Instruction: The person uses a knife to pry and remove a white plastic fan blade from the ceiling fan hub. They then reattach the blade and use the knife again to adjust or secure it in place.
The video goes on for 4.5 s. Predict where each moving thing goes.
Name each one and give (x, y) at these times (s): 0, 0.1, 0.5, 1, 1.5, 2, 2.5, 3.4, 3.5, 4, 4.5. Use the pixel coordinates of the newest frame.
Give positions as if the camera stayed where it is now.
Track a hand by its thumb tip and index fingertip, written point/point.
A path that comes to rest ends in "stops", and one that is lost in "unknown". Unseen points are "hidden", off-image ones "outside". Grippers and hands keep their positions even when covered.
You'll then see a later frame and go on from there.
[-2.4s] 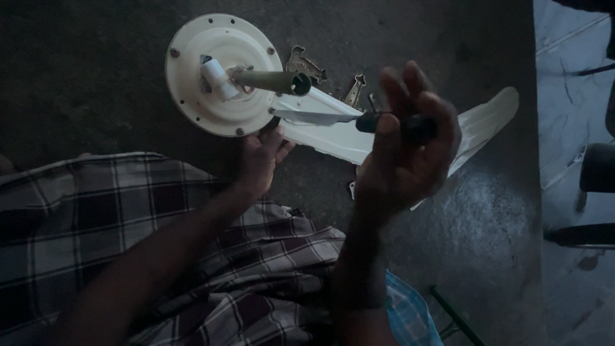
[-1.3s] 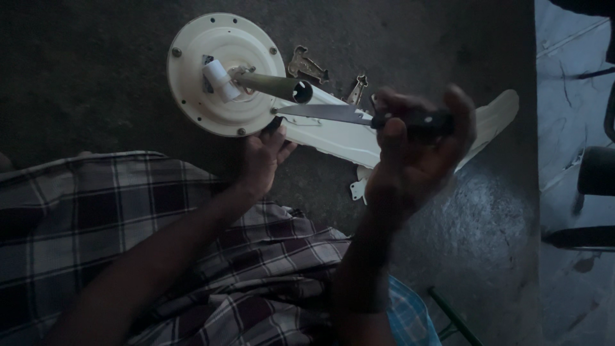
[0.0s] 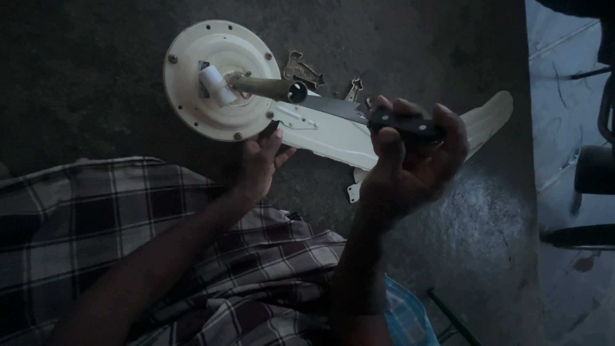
black-handled kitchen knife: (368, 115) (364, 116) (355, 117) (354, 110) (364, 120) (376, 123) (368, 111) (374, 116) (374, 113) (395, 125) (357, 152)
left hand: (279, 133)/(278, 122) (279, 133)/(277, 123) (278, 132)/(278, 123) (279, 133)/(278, 122) (279, 133)/(280, 124) (279, 133)/(281, 124) (280, 133)/(279, 124) (278, 133)/(278, 123) (278, 134)/(278, 123) (270, 130)/(274, 124) (254, 140)/(257, 129)
right hand: (387, 127)/(433, 114) (385, 127)/(430, 114) (371, 124)/(422, 113) (372, 127)/(421, 102) (404, 133)/(431, 114) (424, 127)/(447, 120) (400, 121)/(452, 107) (419, 124)/(454, 106) (420, 124)/(459, 105) (446, 130)/(477, 112) (393, 143)/(399, 134)

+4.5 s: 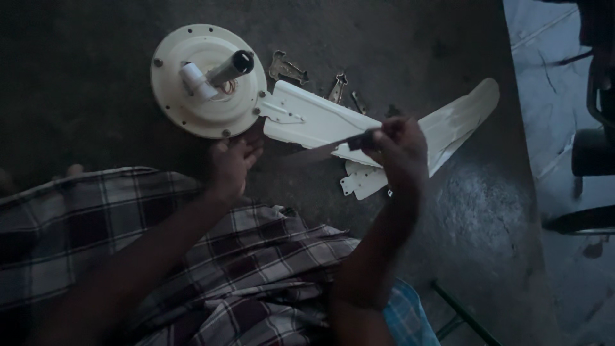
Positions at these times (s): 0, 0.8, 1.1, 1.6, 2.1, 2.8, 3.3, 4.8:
black-handled kitchen knife: (344, 145) (350, 155) (346, 155) (340, 137) (380, 121) (386, 118) (381, 113) (377, 110)
left hand: (245, 141)/(248, 131) (259, 147)/(258, 135) (263, 144)/(265, 134) (265, 133)/(269, 123) (280, 129)/(283, 114) (283, 132)/(288, 123) stops
right hand: (378, 134)/(383, 124) (385, 153)/(388, 142) (382, 152)/(384, 134) (373, 136)/(366, 123) (419, 114)/(451, 95) (402, 122)/(467, 100) (397, 121)/(467, 106) (397, 112)/(458, 98)

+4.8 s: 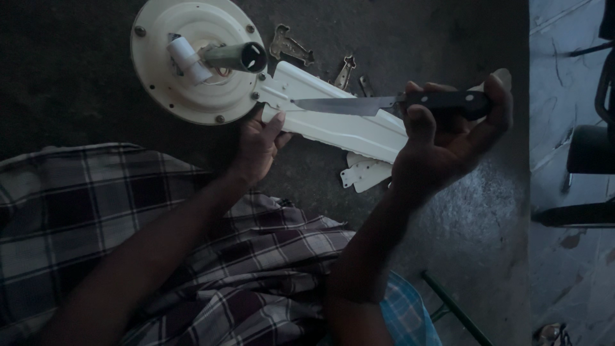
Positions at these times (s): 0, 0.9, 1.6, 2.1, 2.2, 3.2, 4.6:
black-handled kitchen knife: (395, 103) (392, 103) (384, 105) stops
right hand: (418, 106)/(487, 97) (407, 102)/(484, 90) (393, 103)/(453, 93) (392, 107)/(444, 93) (392, 106)/(444, 93) (412, 113)/(449, 91) (414, 118)/(456, 94)

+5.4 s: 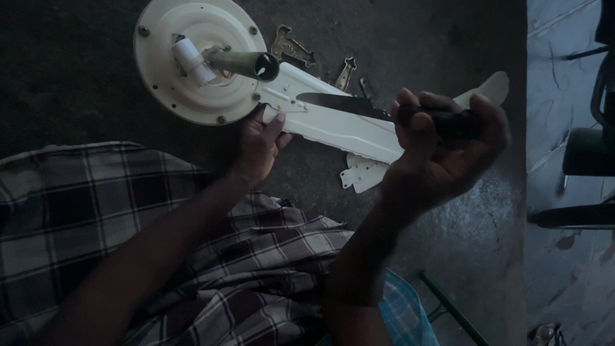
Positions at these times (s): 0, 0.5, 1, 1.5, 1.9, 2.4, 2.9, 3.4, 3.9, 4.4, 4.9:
black-handled kitchen knife: (389, 112) (385, 112) (382, 110) (382, 111) (379, 110) (376, 116) (377, 106) (372, 106) (376, 102) stops
right hand: (422, 116)/(479, 104) (418, 115)/(468, 101) (411, 112)/(461, 96) (416, 116)/(463, 98) (403, 114)/(451, 97) (414, 109)/(457, 96) (418, 119)/(459, 96) (412, 110)/(454, 94) (400, 105)/(452, 91) (411, 101)/(469, 93) (400, 110)/(461, 91)

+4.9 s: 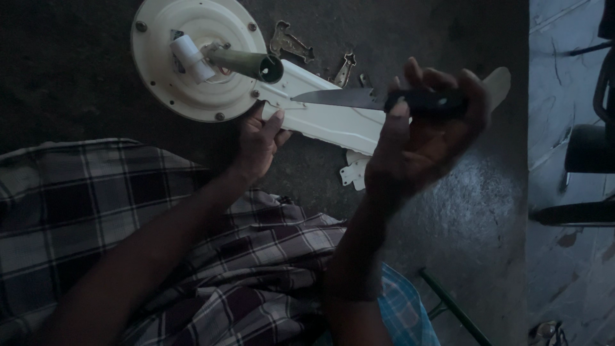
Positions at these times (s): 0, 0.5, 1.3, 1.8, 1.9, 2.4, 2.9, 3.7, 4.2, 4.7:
black-handled kitchen knife: (381, 100) (375, 98) (367, 111) (375, 100) (376, 100) (383, 104) (383, 101) (382, 104) (391, 104) (391, 109)
left hand: (281, 112)/(287, 109) (282, 112)/(287, 110) (283, 113)/(287, 105) (281, 111)/(286, 107) (280, 112)/(284, 104) (282, 112)/(285, 104) (281, 113)/(286, 105) (282, 115)/(282, 102) stops
right hand: (401, 106)/(464, 86) (411, 109)/(462, 88) (405, 109)/(443, 95) (415, 115)/(457, 92) (414, 116)/(455, 91) (407, 104)/(467, 88) (402, 109)/(469, 87) (400, 98)/(466, 89) (422, 111)/(488, 98) (427, 110)/(484, 99)

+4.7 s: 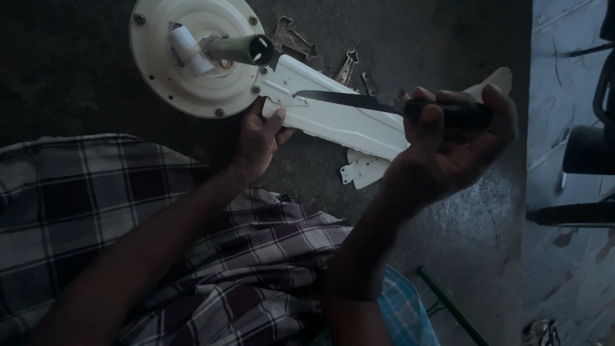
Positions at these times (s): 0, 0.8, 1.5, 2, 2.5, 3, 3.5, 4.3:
black-handled kitchen knife: (397, 108) (395, 107) (392, 107) (402, 111) (422, 119) (433, 122) (440, 127) (463, 136)
left hand: (283, 112)/(283, 96) (282, 111)/(285, 99) (284, 113)/(284, 97) (280, 111)/(285, 100) (266, 108)/(272, 96) (270, 108)/(276, 108) (290, 104)/(298, 108) (323, 52)/(325, 45)
right hand: (434, 110)/(492, 100) (428, 111)/(480, 100) (425, 112)/(482, 97) (441, 114)/(501, 102) (470, 117)/(528, 111) (479, 123)/(536, 115) (490, 127)/(542, 119) (497, 136)/(557, 130)

